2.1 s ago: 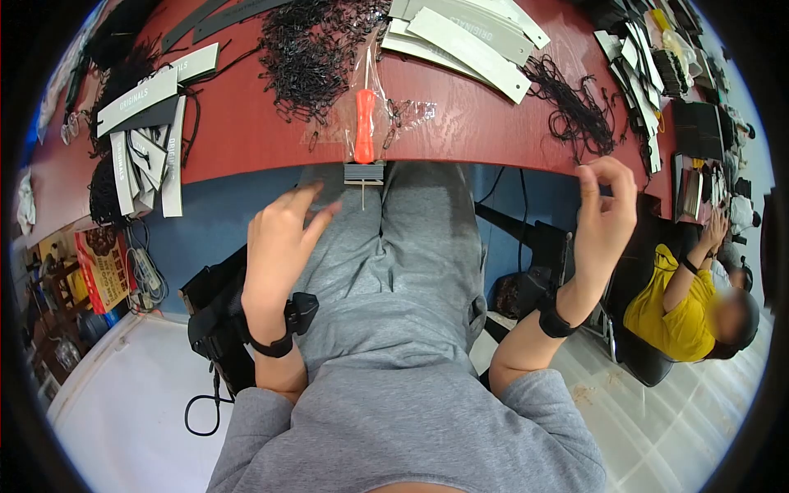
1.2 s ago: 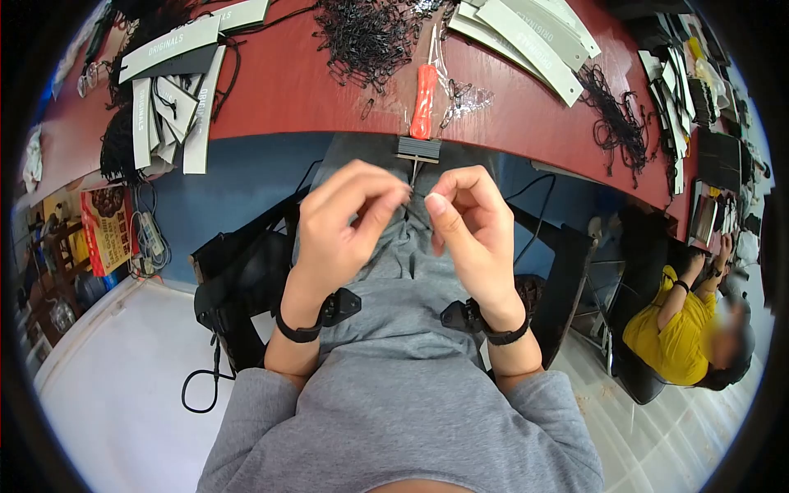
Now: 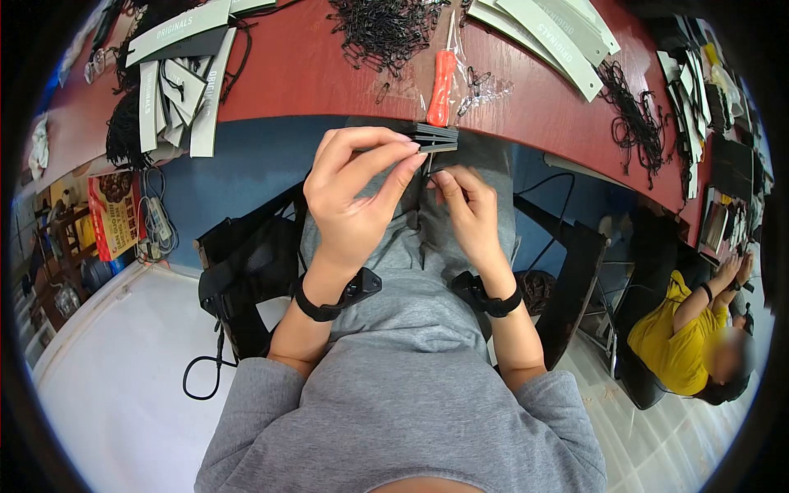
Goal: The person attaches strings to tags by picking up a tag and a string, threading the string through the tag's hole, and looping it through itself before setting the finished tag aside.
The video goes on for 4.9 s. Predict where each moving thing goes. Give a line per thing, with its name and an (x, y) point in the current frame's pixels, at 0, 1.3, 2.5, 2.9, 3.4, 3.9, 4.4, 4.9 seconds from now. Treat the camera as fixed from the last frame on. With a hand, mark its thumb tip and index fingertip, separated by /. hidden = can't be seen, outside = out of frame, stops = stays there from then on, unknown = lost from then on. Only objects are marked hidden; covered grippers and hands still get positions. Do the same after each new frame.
light grey paper tag: (436, 148) hidden (383, 257) (382, 255) (378, 271) (387, 271) (383, 250) (408, 245)
black string loop: (430, 176) (428, 186) (412, 223) (396, 219) (416, 241) (406, 249) (413, 225) (463, 221)
left hand: (411, 158)/(406, 142) (419, 217)/(436, 202) (372, 229)/(385, 222) (360, 221)/(377, 212) (385, 247)/(396, 240) (382, 247)/(396, 248) (392, 215)/(401, 197) (424, 242)/(430, 202)
right hand: (439, 174)/(433, 183) (434, 216)/(429, 227) (441, 227)/(409, 218) (403, 223)/(404, 194) (448, 238)/(418, 247) (445, 262)/(424, 239) (419, 237)/(429, 222) (581, 173)/(566, 183)

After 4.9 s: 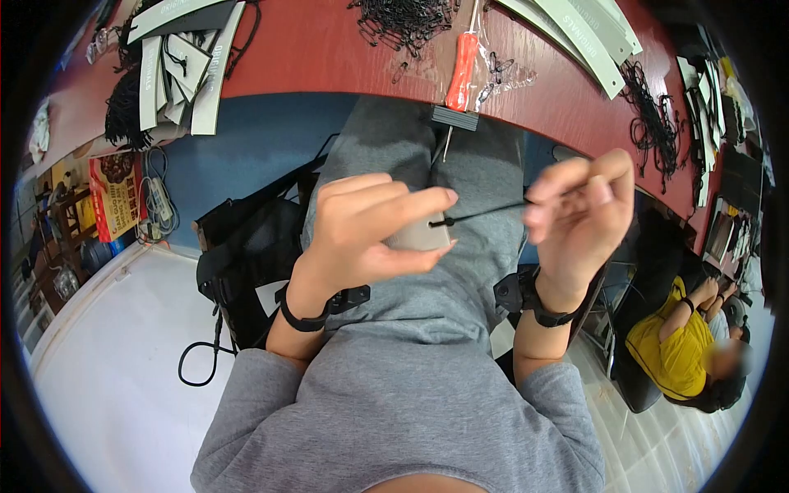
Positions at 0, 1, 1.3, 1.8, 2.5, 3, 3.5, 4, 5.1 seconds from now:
light grey paper tag: (419, 234) (184, 3) (175, 5) stops
light grey paper tag: (579, 39) (579, 39) (579, 39) (548, 136) (447, 140) (451, 129) stops
black string loop: hidden hidden hidden hidden hidden hidden (693, 115) (461, 164) (444, 159)
left hand: (436, 232)/(447, 190) (143, 28)/(105, 42) (154, 42)/(133, 34) (348, 100)/(350, 75) (428, 153)/(418, 146) (427, 146)/(404, 154) (416, 142)/(399, 148) (410, 147)/(418, 154) (425, 135)/(422, 120)
right hand: (606, 173)/(589, 181) (586, 138)/(579, 125) (602, 89)/(628, 79) (622, 173)/(659, 156) (512, 153)/(525, 122) (646, 117)/(656, 116) (711, 134)/(708, 131) (483, 171)/(496, 157) (451, 156)/(457, 154)

